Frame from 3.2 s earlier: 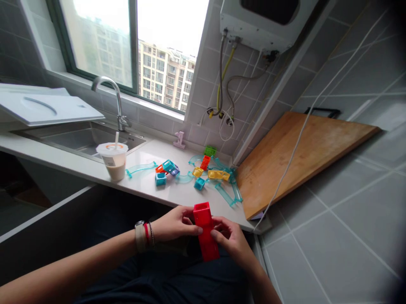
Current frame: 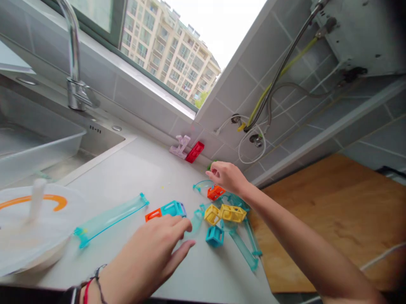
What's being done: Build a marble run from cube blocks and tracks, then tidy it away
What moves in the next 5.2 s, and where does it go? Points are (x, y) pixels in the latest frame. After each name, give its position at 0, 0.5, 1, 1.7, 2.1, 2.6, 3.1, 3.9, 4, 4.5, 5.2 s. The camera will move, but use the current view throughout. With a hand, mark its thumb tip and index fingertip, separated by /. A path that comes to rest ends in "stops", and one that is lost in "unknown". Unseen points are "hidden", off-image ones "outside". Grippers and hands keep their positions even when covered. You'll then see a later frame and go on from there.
teal cube block: (156, 242) (156, 242) (158, 243) (163, 237) (163, 226) (175, 230) (217, 254) (206, 256) (206, 257) (213, 259) (206, 252)
teal cube block: (172, 210) (172, 210) (179, 203) (178, 199) (170, 189) (168, 191) (177, 203) stops
orange cube block: (154, 216) (154, 216) (165, 211) (164, 208) (162, 206) (168, 211) (167, 212) stops
purple cube block: (182, 209) (182, 209) (189, 206) (189, 205) (186, 193) (186, 192) (186, 208) stops
left hand: (191, 244)/(190, 243) (176, 220)/(175, 194) (180, 210)/(181, 192) (181, 202)/(179, 186) (171, 189)/(168, 177) (171, 187)/(172, 186) (180, 206)/(178, 185) (189, 218)/(195, 195) (199, 229)/(208, 209) (217, 282)/(229, 244) (203, 261)/(217, 244)
right hand: (209, 173)/(213, 175) (223, 188)/(226, 191) (188, 220)/(188, 187) (184, 223)/(189, 187) (187, 224)/(195, 192) (168, 243)/(176, 213) (208, 271)/(217, 238) (206, 271)/(209, 248) (207, 273)/(209, 248) (218, 275)/(216, 249) (218, 231)/(207, 224)

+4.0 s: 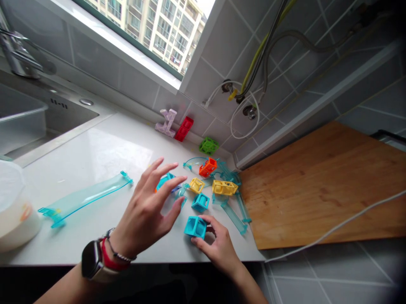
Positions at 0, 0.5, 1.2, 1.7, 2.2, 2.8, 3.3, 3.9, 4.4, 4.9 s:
teal cube block: (195, 227) (201, 228) (196, 223) (193, 216) (193, 218) (202, 209) (213, 220) (221, 224) (208, 133) (197, 140)
teal cube block: (201, 203) (201, 203) (201, 203) (204, 210) (210, 215) (213, 214) (216, 234) (226, 232) (205, 143) (196, 149)
left hand: (181, 202)/(190, 182) (204, 246)/(215, 214) (192, 230)/(206, 215) (194, 220)/(197, 213) (205, 225)/(201, 209) (209, 229)/(202, 203) (206, 234)/(209, 214) (219, 236)/(227, 215) (209, 143)/(206, 127) (196, 147)/(202, 134)
right hand: (195, 240)/(198, 219) (205, 241)/(203, 219) (207, 204)/(196, 199) (203, 220)/(197, 207) (209, 230)/(203, 210) (210, 227)/(209, 206) (213, 238)/(211, 217) (221, 239)/(219, 214) (232, 230)/(222, 223) (235, 229)/(223, 225)

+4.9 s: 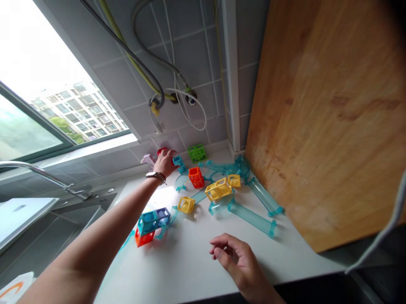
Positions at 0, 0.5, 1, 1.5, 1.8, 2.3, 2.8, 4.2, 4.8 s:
teal cube block: (148, 222) (148, 222) (148, 222) (148, 222) (148, 222) (149, 223) (152, 221) (181, 163) (177, 164)
orange cube block: (144, 237) (144, 237) (144, 237) (144, 237) (144, 237) (147, 233) (158, 228) (164, 226) (152, 225)
purple cube block: (162, 217) (162, 217) (162, 217) (162, 217) (162, 217) (162, 219) (165, 217) (164, 219) (149, 221)
left hand: (180, 167)/(177, 154) (180, 162)/(180, 157) (176, 161)/(178, 155) (174, 160)/(175, 153) (170, 150)/(168, 140) (155, 234)/(142, 210) (158, 230)/(146, 211) (161, 232)/(154, 214) (152, 230)/(139, 213)
right hand: (216, 250)/(210, 247) (217, 251)/(210, 250) (217, 251)/(211, 253) (217, 251)/(212, 255) (218, 251)/(212, 254) (178, 258)/(175, 250) (155, 229)/(145, 220) (183, 165)/(183, 158) (158, 203)/(155, 195)

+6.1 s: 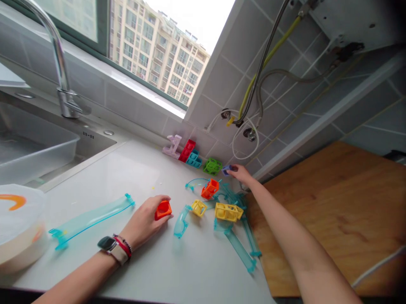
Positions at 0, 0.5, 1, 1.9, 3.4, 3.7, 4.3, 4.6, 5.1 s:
purple cube block: (227, 170) (230, 180) stops
yellow cube block: (199, 208) (199, 208) (199, 208) (198, 208) (217, 205) (254, 223) (255, 228) (240, 228) (225, 221)
yellow double cube block: (227, 212) (227, 212) (227, 212) (227, 212) (227, 212) (227, 212) (229, 214) (224, 202) (212, 207)
short curved teal track: (181, 222) (181, 222) (181, 222) (181, 222) (191, 213) (197, 220) (215, 242) stops
left hand: (171, 213)/(170, 201) (170, 214)/(171, 204) (172, 214)/(171, 204) (167, 215)/(169, 194) (194, 229)/(198, 227) (221, 224)/(222, 213) (238, 227)/(233, 215) (239, 203)/(230, 198) (225, 202)/(220, 200)
right hand: (227, 173)/(227, 168) (229, 179)/(231, 175) (232, 176)/(233, 172) (201, 199)/(200, 197) (219, 218)/(224, 205) (260, 230)/(259, 226) (261, 236)/(264, 226) (252, 240)/(248, 226) (235, 231)/(232, 222)

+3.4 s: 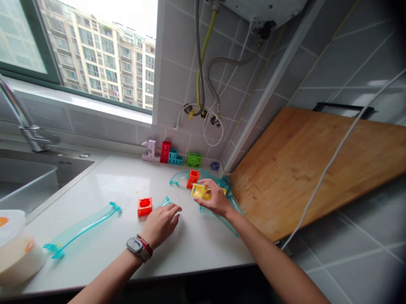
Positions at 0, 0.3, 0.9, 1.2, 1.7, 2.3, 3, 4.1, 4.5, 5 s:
yellow cube block: (198, 192) (233, 197) (238, 201) (221, 205) (207, 202) (198, 235) (191, 251) (202, 256) (213, 253) (188, 268)
yellow double cube block: (210, 195) (210, 195) (213, 196) (205, 187) (189, 193) (175, 239) (169, 265) (185, 264) (176, 258) (182, 254)
short curved teal track: (167, 202) (169, 205) (173, 214) stops
left hand: (178, 216)/(182, 213) (199, 205)/(200, 196) (219, 204)/(215, 196) (213, 183)/(208, 182) (194, 184)/(194, 185) (180, 222)/(178, 213) (182, 245)/(179, 231) (192, 246)/(186, 222) (190, 254)/(178, 222) (184, 247)/(185, 229)
right hand: (196, 200)/(200, 189) (231, 199)/(232, 197) (238, 205)/(240, 196) (225, 209)/(223, 199) (209, 206)/(210, 200) (201, 248)/(202, 228) (187, 275)/(197, 251) (204, 260)/(198, 242) (221, 237)/(209, 236) (202, 248)/(190, 250)

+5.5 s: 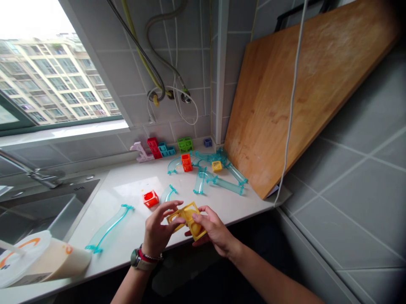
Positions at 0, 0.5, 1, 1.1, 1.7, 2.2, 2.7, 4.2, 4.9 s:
yellow cube block: (199, 231) (200, 208) (198, 208) (198, 208) (198, 208) (193, 206) (178, 202) (175, 202) (179, 206)
yellow double cube block: (183, 217) (187, 213) (184, 214) (184, 214) (184, 214) (180, 212) (173, 217) (173, 218) (173, 221)
yellow cube block: (216, 165) (216, 165) (215, 165) (215, 165) (224, 167) (221, 165) (203, 202) (193, 208) (190, 215)
left hand: (184, 218)/(177, 207) (193, 221)/(188, 202) (191, 222)/(186, 206) (191, 223)/(186, 207) (190, 223)/(185, 207) (185, 218)/(180, 205) (177, 213)/(172, 201) stops
right hand: (194, 213)/(196, 213) (200, 195)/(197, 183) (213, 169)/(213, 163) (213, 169)/(214, 163) (223, 161)/(221, 165) (219, 160)/(216, 160) (205, 200)/(204, 191) (194, 210)/(201, 214) (184, 223)/(191, 207)

